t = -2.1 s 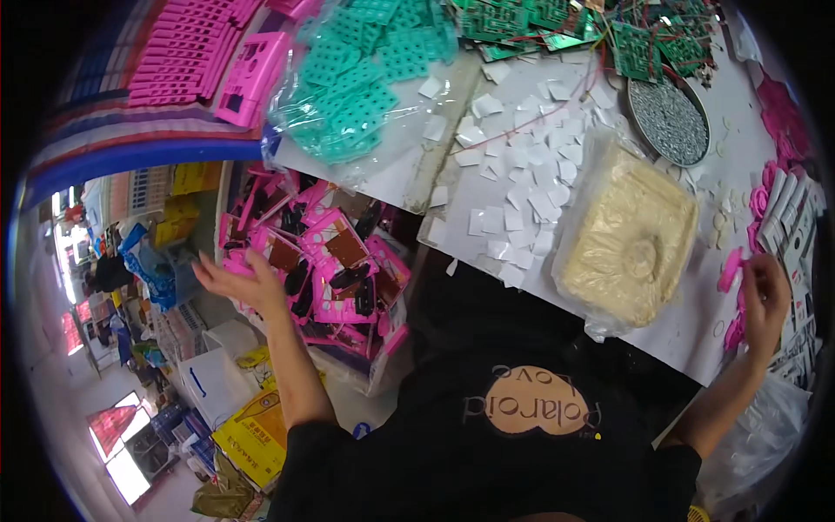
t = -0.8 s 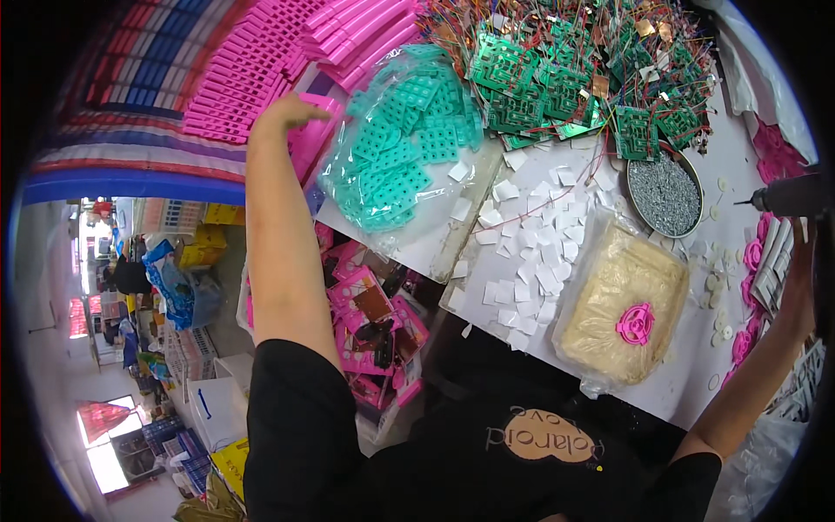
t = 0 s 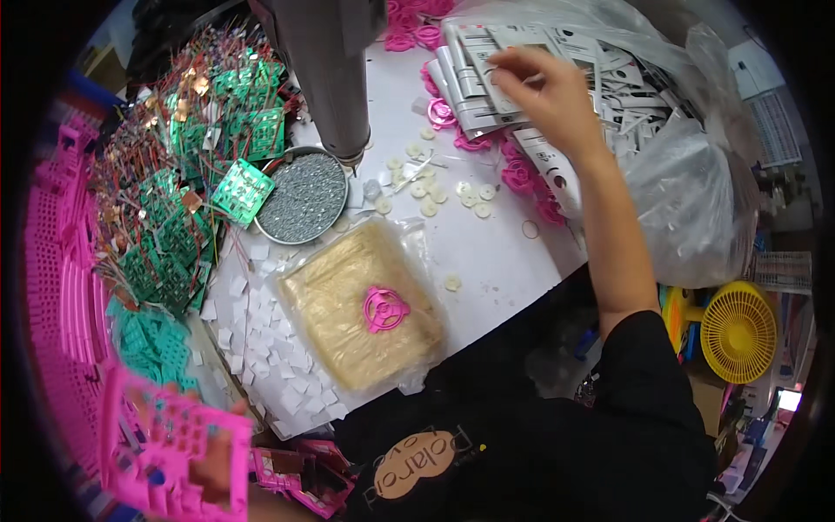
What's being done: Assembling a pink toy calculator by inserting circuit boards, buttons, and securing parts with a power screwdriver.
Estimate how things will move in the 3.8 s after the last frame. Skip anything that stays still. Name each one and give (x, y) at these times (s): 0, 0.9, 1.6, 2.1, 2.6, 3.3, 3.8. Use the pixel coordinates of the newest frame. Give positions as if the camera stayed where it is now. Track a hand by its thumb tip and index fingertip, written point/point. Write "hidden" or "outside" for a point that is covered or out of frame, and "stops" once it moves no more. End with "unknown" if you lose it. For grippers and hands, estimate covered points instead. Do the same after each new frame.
pink plastic toy front panel: (176, 444) (353, 291) (354, 329) (295, 286) (334, 304) (343, 308) (339, 317)
white printed faceplate: (522, 72) (320, 321) (335, 347) (264, 336) (271, 373) (315, 354) (318, 365)
left hand: (182, 412)/(173, 357) (249, 325)/(267, 279) (253, 361)/(274, 283) (223, 370)/(222, 316) (236, 376)/(193, 335) (304, 373)/(231, 321) (310, 376)/(235, 330)
right hand: (493, 77)/(492, 55) (393, 369)/(343, 365) (329, 298)/(278, 273) (340, 356)/(321, 304) (350, 293)/(325, 265) (345, 325)/(319, 294) (335, 336)/(314, 308)

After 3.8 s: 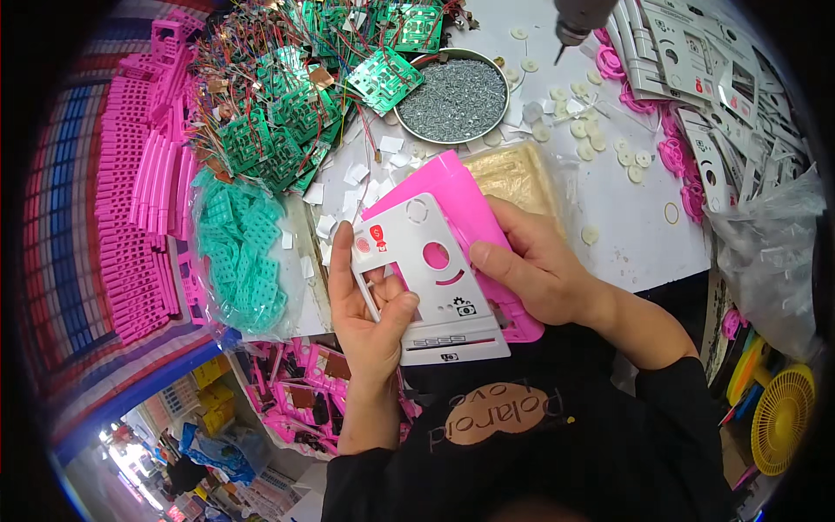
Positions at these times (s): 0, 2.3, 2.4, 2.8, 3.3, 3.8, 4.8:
pink plastic toy front panel: (463, 235) (438, 255) (438, 256) (435, 273) (402, 258) (414, 254) (498, 266)
white printed faceplate: (428, 281) (418, 285) (416, 287) (420, 299) (394, 280) (416, 277) (488, 281)
left hand: (417, 291)/(340, 224) (357, 283)/(333, 233) (358, 285)/(334, 235) (355, 296)/(335, 244) (324, 281)/(338, 249) (300, 258)/(337, 236) (441, 283)/(434, 233)
right hand: (469, 253)/(447, 217) (430, 243)/(406, 238) (430, 251)/(407, 238) (444, 292)/(409, 252) (475, 328)/(441, 267) (501, 326)/(482, 277) (548, 213)/(524, 207)

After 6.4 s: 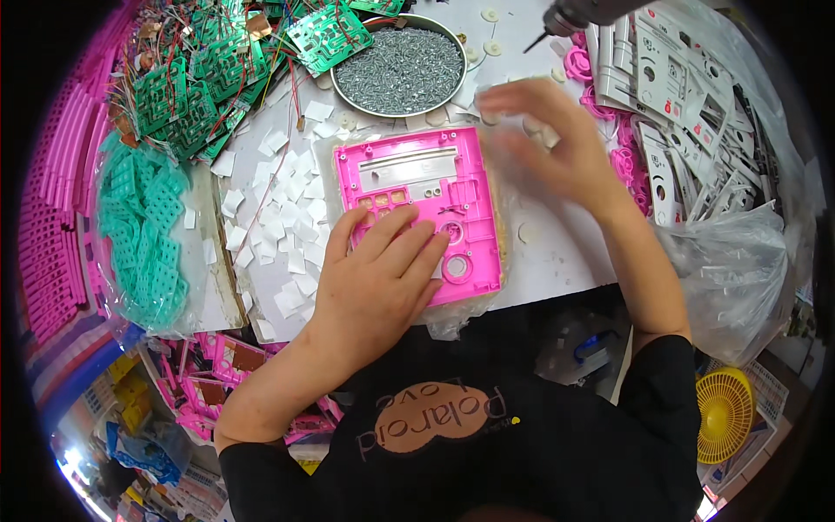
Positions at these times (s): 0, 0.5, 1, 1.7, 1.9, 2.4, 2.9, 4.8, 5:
pink plastic toy front panel: (420, 215) (420, 215) (420, 215) (420, 215) (420, 215) (420, 215) (411, 220) (309, 269) (324, 273)
white printed faceplate: (410, 170) (410, 170) (410, 170) (410, 170) (410, 170) (410, 170) (401, 195) (300, 249) (314, 252)
small white plastic gear: hidden (506, 105) (452, 298) (451, 232) (448, 233) (524, 193) hidden hidden hidden
left hand: (427, 281)/(443, 239) (432, 267)/(445, 230) (452, 311)/(446, 307) (423, 269)/(426, 238) (423, 269)/(425, 239) (409, 246)/(402, 203) (323, 154)/(319, 135) (221, 226)/(226, 210) (229, 233)/(231, 217)
right hand: (492, 150)/(480, 113) (507, 120)/(504, 110) (474, 298)/(469, 280) (461, 226)/(470, 221) (462, 233)/(467, 224) (528, 187)/(529, 181) (552, 186)/(557, 172) (616, 231)/(624, 208) (602, 188)/(606, 177)

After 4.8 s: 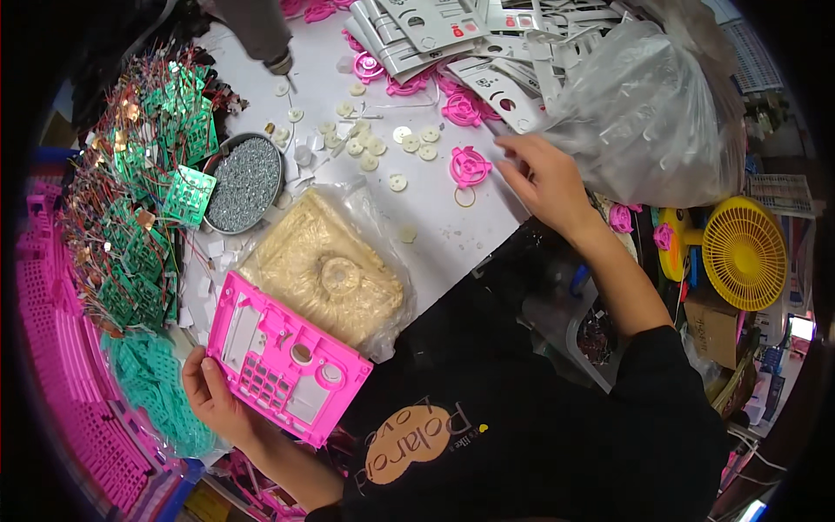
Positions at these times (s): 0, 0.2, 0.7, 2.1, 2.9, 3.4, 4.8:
pink plastic toy front panel: (284, 359) (294, 356) (295, 351) (319, 283) stops
white printed faceplate: (267, 348) (277, 345) (270, 340) (295, 248) (285, 252) stops
pink round dial: (468, 167) (455, 164) (341, 278) (340, 276) (340, 276) (340, 276) hidden
small white plastic gear: hidden hidden hidden hidden (414, 137) (370, 328) hidden
left hand: (203, 361)/(202, 348) (210, 363)/(207, 351) (209, 364)/(202, 354) (298, 294)/(285, 271) (342, 323)/(330, 292) (364, 336)/(366, 330) (332, 307)/(311, 277)
right hand: (500, 170)/(493, 146) (459, 146)/(457, 134) (346, 263)/(352, 251) (358, 252)/(333, 224) (421, 146)/(414, 128) (377, 329)/(345, 316) (344, 261)/(345, 254)

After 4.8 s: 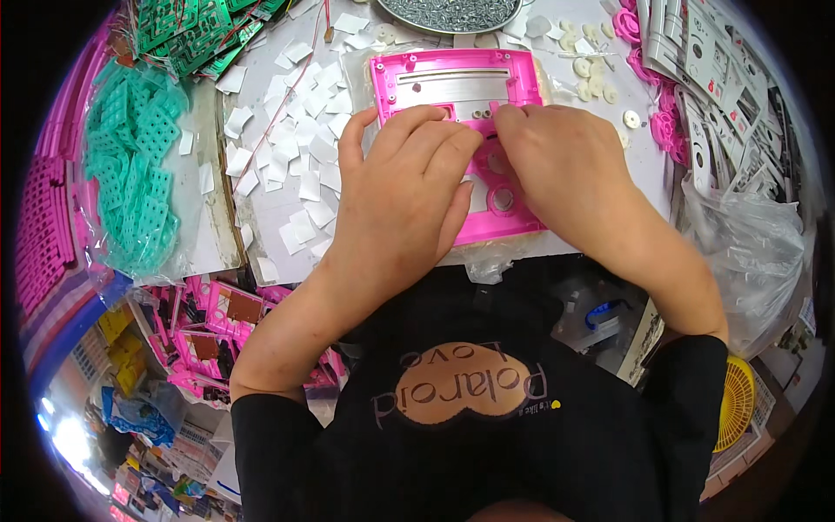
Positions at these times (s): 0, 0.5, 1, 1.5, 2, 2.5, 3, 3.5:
gray power screwdriver: hidden hidden (680, 14) (772, 226) (754, 189) (710, 142) (723, 41) hidden
teal rubber keypad: hidden hidden hidden hidden hidden hidden (153, 128) (428, 246)
left hand: (458, 185)/(476, 137) (444, 11)/(429, 2) outside/(433, 1) (493, 211)/(504, 196) (490, 204)/(493, 157) (489, 198)/(491, 149) (162, 130)/(145, 152) (389, 225)/(417, 216)
right hand: (510, 151)/(516, 146) (519, 138)/(540, 107) unknown

